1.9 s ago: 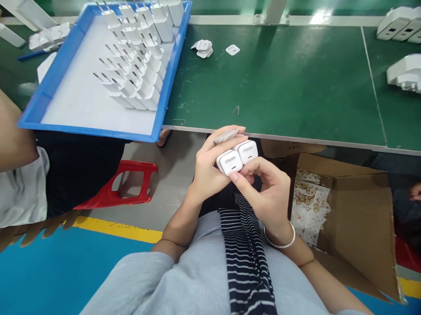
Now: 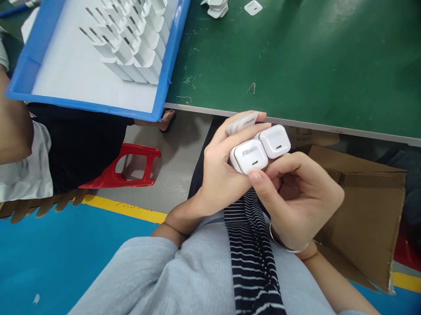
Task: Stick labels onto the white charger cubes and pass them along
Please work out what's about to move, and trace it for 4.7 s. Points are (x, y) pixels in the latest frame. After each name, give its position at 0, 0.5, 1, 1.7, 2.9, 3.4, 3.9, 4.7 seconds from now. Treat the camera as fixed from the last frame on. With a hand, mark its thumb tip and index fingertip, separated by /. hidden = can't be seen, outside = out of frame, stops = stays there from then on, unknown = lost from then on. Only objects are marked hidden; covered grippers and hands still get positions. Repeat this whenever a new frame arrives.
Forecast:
pair of white charger cubes: (261, 150) (261, 148) (253, 147) (237, 156) hidden (61, 60) stops
pair of white charger cubes: outside outside outside outside outside outside outside (347, 95)
stack of white labels: (241, 123) (242, 123) (241, 119) (230, 124) hidden hidden hidden (360, 40)
left hand: (293, 163)/(283, 134) (291, 162)/(282, 131) (281, 160)/(278, 126) (260, 171)/(269, 134) unknown
right hand: (249, 174)/(265, 189) (251, 173)/(264, 185) (263, 168)/(264, 187) (249, 178)/(256, 198) (238, 173)/(242, 192) (282, 127)/(278, 142) outside (325, 114)/outside

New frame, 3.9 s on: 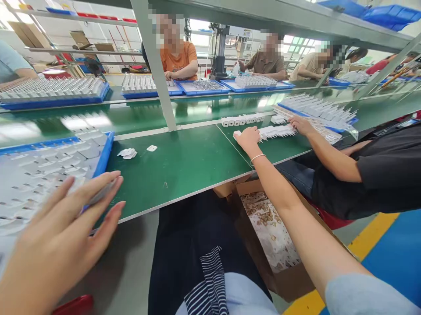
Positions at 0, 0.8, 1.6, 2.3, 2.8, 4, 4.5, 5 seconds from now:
pair of white charger cubes: (238, 136) (209, 181) (198, 209) (208, 213) (217, 217) (214, 216) stops
stack of white labels: hidden (194, 170) (204, 191) (207, 194) (209, 198) (200, 200) stops
white printed label: hidden hidden hidden hidden (224, 190) (218, 209) stops
right hand: (239, 124)/(244, 123) (205, 194)/(220, 173) (207, 203)/(210, 196) (217, 195)/(218, 195) (229, 191)/(232, 196) (222, 205)/(231, 212) stops

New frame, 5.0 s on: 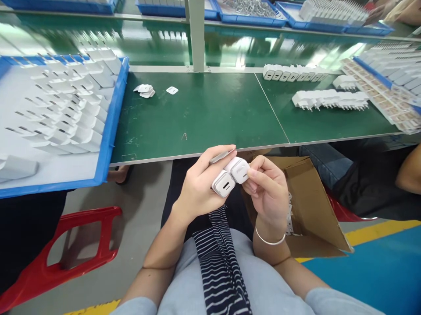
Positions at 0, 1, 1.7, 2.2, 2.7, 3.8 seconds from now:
pair of white charger cubes: (231, 177) (228, 173) (216, 176) (224, 166) (224, 169) (225, 171)
stack of white labels: (220, 156) (221, 152) (230, 160) (214, 149) (214, 151) (218, 155)
white printed label: (240, 171) (237, 167) (234, 163) (231, 161) stops
white printed label: hidden hidden hidden (246, 166) (220, 173) (220, 175)
left hand: (233, 175)/(242, 155) (239, 174)/(242, 155) (214, 182)/(233, 172) (237, 172)/(235, 154) (232, 169)/(234, 151) (227, 169)/(235, 155)
right hand: (247, 169)/(254, 179) (241, 167)/(253, 176) (232, 167)/(233, 166) (250, 165)/(249, 177) (226, 175)/(227, 185) (222, 173)/(234, 187)

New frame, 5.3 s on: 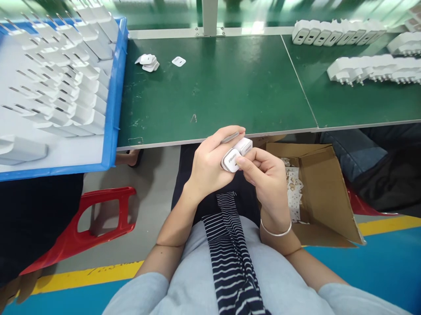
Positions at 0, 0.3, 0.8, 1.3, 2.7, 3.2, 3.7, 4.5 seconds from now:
pair of white charger cubes: (237, 155) (238, 152) (239, 154) (81, 164) hidden (64, 150) stops
pair of white charger cubes: (340, 70) (340, 70) (340, 70) (340, 70) (340, 70) (338, 61) (317, 79) (243, 136)
stack of white labels: (230, 136) (226, 133) (226, 133) (39, 142) hidden (209, 165) (219, 149) (231, 121)
left hand: (240, 153)/(251, 138) (250, 155)/(255, 136) (248, 155)/(254, 135) (84, 172)/(105, 145) (99, 156)/(75, 157) (216, 174)/(230, 188) (234, 163)/(237, 166) (265, 152)/(261, 127)
right hand: (236, 157)/(247, 174) (240, 160)/(250, 178) (230, 166)/(245, 182) (225, 174)/(231, 184) (211, 163)/(220, 174) (325, 57)/(346, 52) (315, 69)/(334, 66) (241, 163)/(268, 131)

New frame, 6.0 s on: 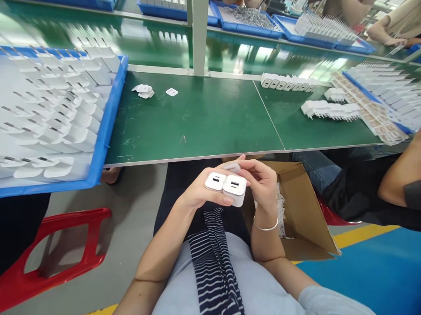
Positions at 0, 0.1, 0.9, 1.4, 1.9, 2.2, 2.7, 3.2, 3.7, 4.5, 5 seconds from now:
pair of white charger cubes: (226, 186) (224, 187) (231, 182) (230, 182) (229, 183) (227, 184) (228, 186) (228, 185) (220, 179) (197, 177) (207, 180)
stack of white labels: (232, 166) (235, 165) (233, 163) (228, 164) (226, 163) (225, 165) (228, 169) (228, 168) (220, 162) (206, 160) (215, 162)
white printed label: hidden hidden (248, 164) (268, 164) (241, 178) (239, 179) (239, 181) (237, 180) (230, 177) (205, 172) (216, 176)
left hand: (234, 210)/(249, 184) (235, 213)/(250, 186) (248, 204)/(251, 175) (246, 195)/(249, 171) (238, 187)/(244, 168) (235, 187)/(244, 169) (233, 187)/(245, 173) (235, 187)/(246, 172) (237, 190)/(239, 168) (208, 191)/(219, 167) (221, 198)/(228, 169)
right hand: (238, 170)/(235, 170) (241, 168)/(237, 171) (250, 169)/(248, 175) (268, 168)/(267, 177) (244, 178)/(248, 189) (242, 178)/(247, 191) (240, 181)/(248, 193) (235, 181)/(251, 194) (231, 178)/(241, 189) (216, 168)/(219, 164) (223, 166)/(226, 171)

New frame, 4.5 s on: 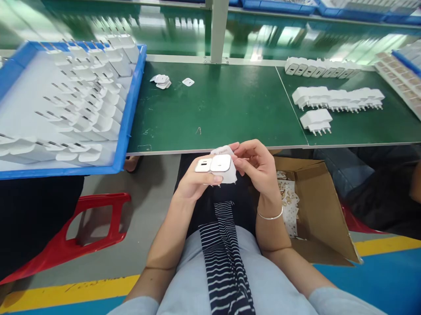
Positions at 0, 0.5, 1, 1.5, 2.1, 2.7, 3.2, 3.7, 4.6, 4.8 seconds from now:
pair of white charger cubes: (215, 166) (224, 170) (228, 171) (228, 167) (233, 170) (233, 173) (234, 174) (232, 174) (226, 172) (225, 173)
stack of white labels: (222, 151) (231, 153) (227, 155) (233, 150) (230, 152) (233, 155) (236, 157) (235, 157) (224, 152) (223, 154)
white printed label: (221, 163) (232, 168) (238, 169) (237, 164) (240, 163) (239, 165) (240, 166) (239, 167) (235, 168) (234, 168)
white printed label: hidden hidden (254, 154) (260, 149) (229, 174) (230, 177) (231, 178) (227, 178) (216, 175) (217, 176)
left hand: (224, 182)/(235, 159) (237, 189)/(244, 161) (247, 191)/(248, 163) (247, 185)/(244, 158) (242, 172)/(244, 155) (238, 173)/(248, 158) (237, 173)/(249, 160) (237, 174)/(248, 159) (243, 178)/(245, 156) (237, 176)/(241, 157)
right hand: (232, 160)/(235, 156) (239, 158)/(241, 164) (257, 155)/(257, 162) (264, 152)/(264, 161) (235, 177)/(238, 189) (234, 178)/(241, 190) (232, 177)/(241, 189) (229, 179)/(246, 191) (229, 191)/(227, 173) (228, 190)/(227, 172)

